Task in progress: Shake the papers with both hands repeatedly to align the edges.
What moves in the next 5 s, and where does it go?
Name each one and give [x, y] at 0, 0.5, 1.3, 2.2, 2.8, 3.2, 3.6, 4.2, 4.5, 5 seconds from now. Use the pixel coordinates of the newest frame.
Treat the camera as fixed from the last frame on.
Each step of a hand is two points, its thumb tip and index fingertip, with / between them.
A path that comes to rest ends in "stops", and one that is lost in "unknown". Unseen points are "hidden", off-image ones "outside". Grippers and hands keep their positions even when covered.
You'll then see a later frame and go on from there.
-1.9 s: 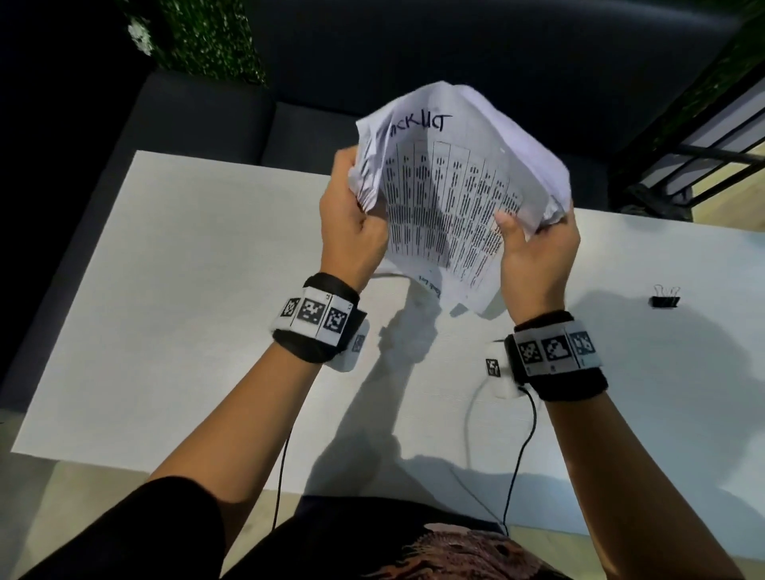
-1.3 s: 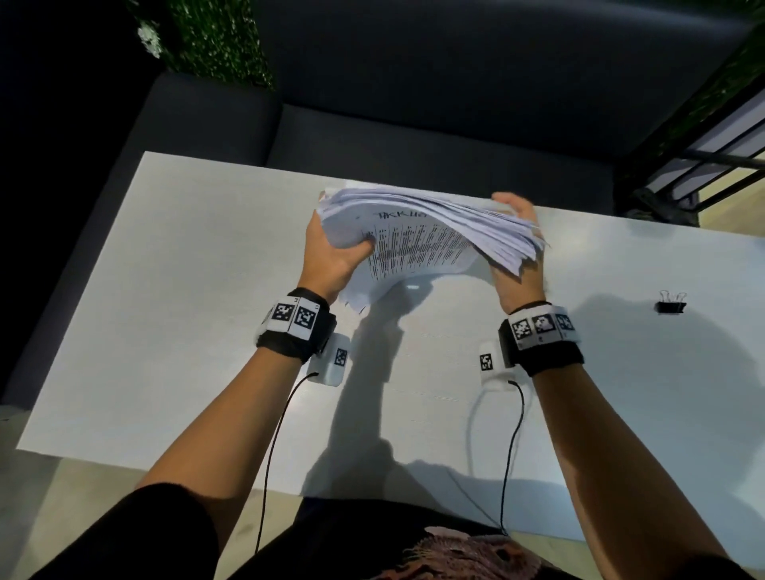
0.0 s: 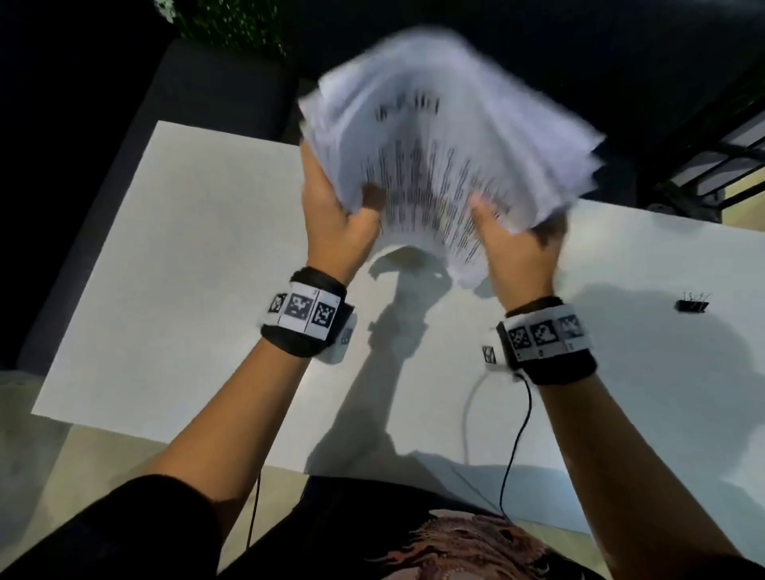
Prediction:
stack of printed white papers: [433, 167] [426, 209] [442, 211] [435, 279] [441, 235] [423, 253] [423, 267] [418, 258] [427, 271] [443, 264]
left hand: [371, 183]/[327, 139] [379, 226]/[366, 198] [387, 229]/[383, 227] [333, 290]/[338, 269] [366, 254]/[358, 226] [358, 287]/[344, 267] [351, 292]/[335, 264] [362, 289]/[353, 284] [386, 320]/[380, 313] [342, 318]/[349, 315]
right hand: [472, 197]/[516, 175] [458, 225]/[473, 215] [464, 236]/[478, 223] [500, 303]/[503, 280] [507, 264]/[525, 243] [488, 302]/[496, 285] [498, 309]/[512, 278] [489, 289]/[488, 298] [464, 295]/[468, 285] [486, 282]/[492, 258]

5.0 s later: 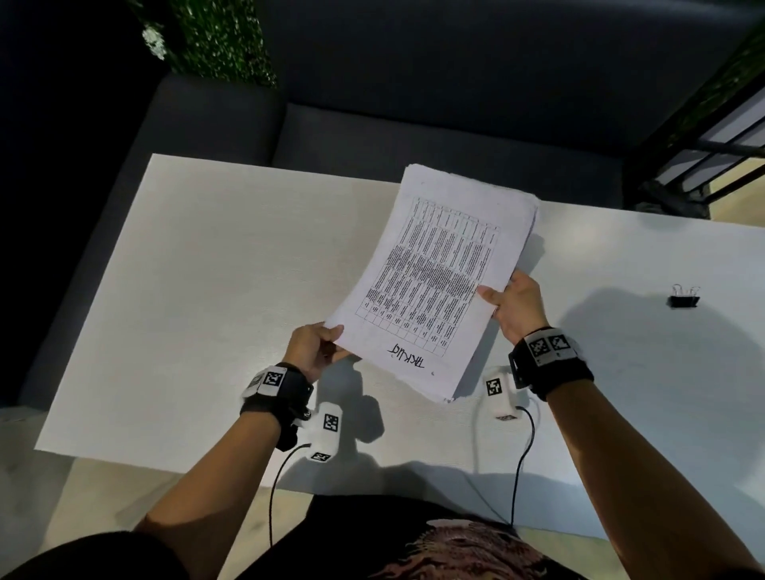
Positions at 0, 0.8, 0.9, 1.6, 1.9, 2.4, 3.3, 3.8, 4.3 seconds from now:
stack of printed white papers: [435, 275] [434, 197] [434, 231] [432, 207] [429, 209] [427, 222] [394, 229] [416, 317] [428, 218]
left hand: [340, 334]/[346, 331] [369, 231]/[352, 188] [375, 249]/[361, 205] [367, 217]/[362, 191] [352, 221]/[354, 203] [359, 223]/[348, 183] [359, 255]/[334, 231] [353, 308]/[358, 305] [336, 261]/[326, 240]
right hand: [478, 290]/[482, 267] [485, 235]/[506, 206] [482, 259]/[494, 230] [489, 217]/[499, 190] [491, 219]/[498, 198] [489, 232]/[501, 201] [461, 297]/[457, 293] [479, 321]/[485, 290] [500, 275]/[523, 253]

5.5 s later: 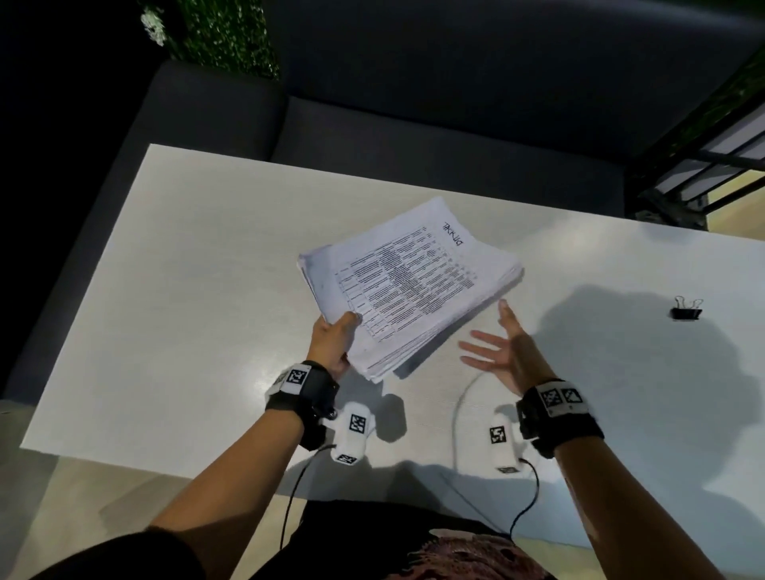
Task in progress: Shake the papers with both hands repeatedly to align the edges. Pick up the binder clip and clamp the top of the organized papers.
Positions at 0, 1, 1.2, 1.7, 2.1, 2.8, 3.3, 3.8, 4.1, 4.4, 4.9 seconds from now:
stack of printed white papers: [406, 282] [446, 214] [440, 240] [444, 225] [437, 245] [436, 360] [443, 369] stops
black binder clip: [685, 313] [685, 313] [685, 313] [685, 313] [685, 313] [685, 313] [685, 313] [682, 320] [652, 312] [544, 277] [439, 273]
left hand: [359, 318]/[359, 313] [388, 224]/[375, 191] [376, 245]/[361, 211] [366, 231]/[362, 191] [379, 240]/[369, 196] [387, 335]/[388, 306] [407, 293]/[410, 275] [396, 296]/[416, 286] [396, 295]/[399, 275] [394, 293]/[404, 276] [404, 294]/[414, 281]
right hand: [494, 299]/[496, 307] [494, 245]/[506, 210] [496, 265]/[510, 234] [508, 251]/[525, 220] [491, 250]/[501, 238] [477, 342]/[479, 309] [586, 311]/[581, 311] [696, 313]/[687, 298] [666, 308]/[668, 314] [552, 286]/[550, 272] [445, 278]/[444, 261]

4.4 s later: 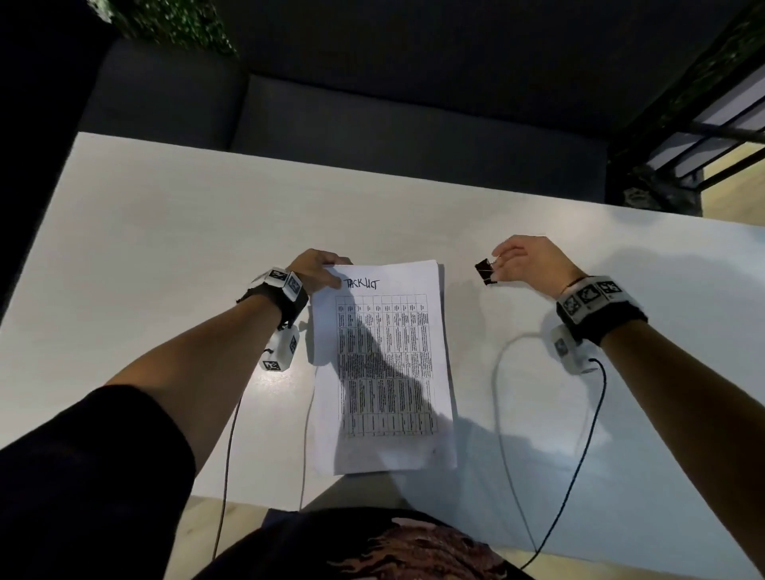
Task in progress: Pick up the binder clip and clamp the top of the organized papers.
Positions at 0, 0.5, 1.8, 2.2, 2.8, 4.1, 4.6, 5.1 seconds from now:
stack of printed white papers: [382, 364] [379, 366] [373, 363] [376, 356] [376, 354] [394, 298] [555, 352] [644, 368]
black binder clip: [485, 271] [366, 269] [366, 273] [368, 263] [369, 260] [382, 194] [567, 266] [659, 279]
left hand: [333, 289]/[347, 270] [341, 290]/[349, 277] [355, 285]/[361, 268] [351, 274]/[353, 271] [347, 265]/[351, 270] [362, 267]/[356, 251] [494, 359]/[484, 332] [588, 368]/[569, 339]
right hand: [497, 280]/[496, 264] [381, 273]/[383, 254] [392, 271]/[398, 266] [388, 256]/[392, 256] [376, 282]/[378, 246] [422, 308]/[433, 282] [600, 359]/[615, 345] [703, 376]/[713, 362]

